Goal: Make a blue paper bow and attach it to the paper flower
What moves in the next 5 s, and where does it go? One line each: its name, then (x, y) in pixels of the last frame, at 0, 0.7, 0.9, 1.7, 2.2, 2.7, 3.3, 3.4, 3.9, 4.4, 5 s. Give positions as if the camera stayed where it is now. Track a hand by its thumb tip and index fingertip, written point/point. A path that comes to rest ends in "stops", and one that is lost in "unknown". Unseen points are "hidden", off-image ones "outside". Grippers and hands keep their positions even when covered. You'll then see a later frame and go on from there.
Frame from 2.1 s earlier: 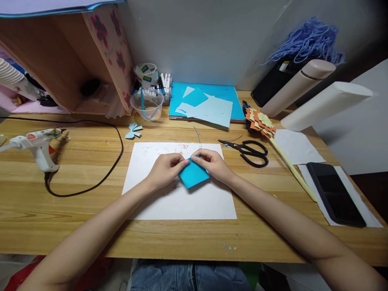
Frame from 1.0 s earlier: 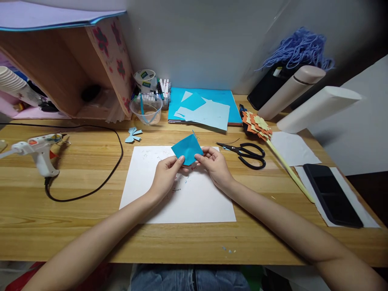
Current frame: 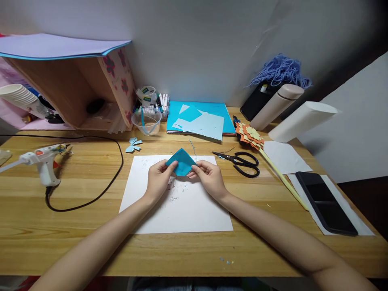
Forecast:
blue folded paper square: (181, 162) (181, 164) (181, 164) (186, 164) (187, 174) (186, 182) (186, 184) (185, 185) (184, 186) (183, 187) (182, 183)
left hand: (178, 162)/(177, 168) (187, 175)/(181, 165) (186, 175)/(181, 164) (185, 178)/(191, 162) (184, 167)/(184, 173) (185, 170)/(185, 178) (185, 169)/(182, 181) (185, 169)/(181, 181) (186, 169)/(180, 181) (186, 170)/(179, 182) (184, 166)/(182, 178)
right hand: (192, 166)/(190, 168) (191, 165)/(193, 167) (189, 169)/(192, 168) (195, 162)/(192, 159) (192, 165)/(191, 166) (190, 170)/(189, 169) (190, 174)/(185, 173) (191, 175)/(184, 173) (190, 180)/(182, 178) (191, 179)/(185, 182) (192, 180)/(186, 182)

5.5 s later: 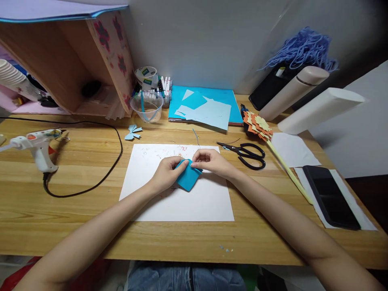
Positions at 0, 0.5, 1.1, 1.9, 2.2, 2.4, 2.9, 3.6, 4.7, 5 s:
blue folded paper square: (188, 176) (186, 176) (185, 175) (186, 167) (189, 148) (186, 152) (188, 155) (187, 155) (186, 149) (186, 151)
left hand: (190, 161)/(187, 171) (191, 162)/(187, 171) (189, 160)/(187, 169) (184, 154)/(186, 159) (172, 145)/(183, 162) (188, 158)/(186, 167) (190, 163)/(184, 172) (191, 165)/(188, 173) (190, 162)/(190, 168) (194, 164)/(191, 169)
right hand: (191, 168)/(194, 164) (191, 172)/(195, 165) (192, 174)/(198, 168) (195, 166)/(199, 163) (203, 157)/(201, 158) (199, 161)/(194, 164) (191, 171)/(187, 172) (190, 166)/(190, 167) (192, 157)/(198, 155) (191, 160)/(196, 159)

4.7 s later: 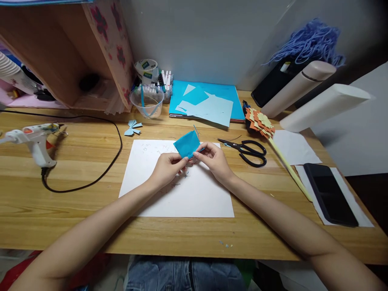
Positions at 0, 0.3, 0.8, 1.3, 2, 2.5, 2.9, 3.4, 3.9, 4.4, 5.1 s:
blue folded paper square: (187, 145) (187, 147) (185, 146) (185, 145) (185, 146) (186, 147) (185, 147) (193, 153) (192, 166) (193, 169) (190, 174)
left hand: (190, 158)/(191, 164) (195, 160)/(192, 165) (193, 158)/(190, 163) (192, 156)/(187, 164) (192, 157)/(190, 163) (193, 158)/(191, 164) (192, 157)/(190, 165) (186, 154)/(183, 158) (187, 155)/(187, 160) (189, 158)/(189, 164) (188, 157)/(185, 167)
right hand: (193, 153)/(199, 151) (192, 156)/(197, 155) (196, 152)/(200, 150) (191, 159)/(192, 155) (199, 149)/(194, 159) (193, 157)/(193, 159) (200, 148)/(194, 160) (194, 155)/(197, 152) (194, 155)/(193, 152) (195, 157)/(192, 156) (193, 164)/(188, 162)

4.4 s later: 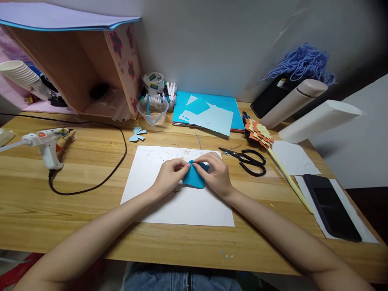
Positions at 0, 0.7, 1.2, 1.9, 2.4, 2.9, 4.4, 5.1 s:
blue folded paper square: (195, 175) (191, 180) (190, 181) (192, 183) (190, 183) (185, 176) (193, 155) (193, 156)
right hand: (196, 164)/(194, 163) (195, 171)/(190, 169) (196, 174)/(188, 173) (193, 173)/(195, 170) (193, 175)/(195, 170) (195, 177)/(195, 172) (194, 167)/(193, 167) (193, 167)/(193, 168)

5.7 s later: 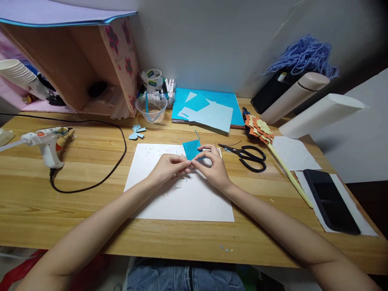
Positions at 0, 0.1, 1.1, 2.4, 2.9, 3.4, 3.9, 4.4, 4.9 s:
left hand: (194, 161)/(194, 165) (194, 161)/(194, 166) (196, 161)/(192, 167) (192, 160)/(189, 166) (193, 162)/(191, 168) (193, 161)/(188, 167) (191, 163)/(187, 170) (192, 163)/(184, 169) (190, 162)/(182, 168)
right hand: (193, 161)/(195, 162) (193, 161)/(195, 161) (195, 157)/(198, 154) (198, 153)/(196, 155) (193, 161)/(197, 155) (196, 157)/(193, 153) (193, 161)/(193, 154) (193, 164)/(190, 160) (195, 163)/(189, 155)

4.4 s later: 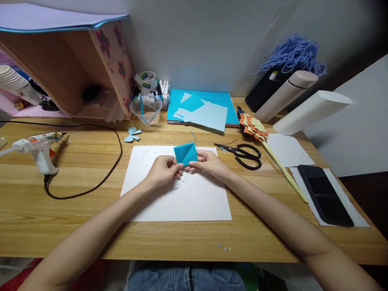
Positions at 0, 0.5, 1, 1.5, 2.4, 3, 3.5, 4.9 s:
blue folded paper square: (186, 154) (187, 154) (192, 144) (182, 154) (188, 159) (192, 158) (191, 157) (179, 152)
left hand: (188, 164)/(180, 170) (186, 163)/(179, 169) (186, 157)/(183, 149) (187, 162)/(186, 154) (182, 155)/(185, 154) (191, 163)/(193, 154) (183, 157)/(187, 166) (176, 148)/(176, 145)
right hand: (188, 164)/(186, 160) (191, 164)/(185, 155) (195, 154)/(189, 149) (189, 166)/(181, 151) (191, 161)/(189, 164) (193, 161)/(198, 165) (195, 155)/(198, 158) (197, 152)/(201, 156)

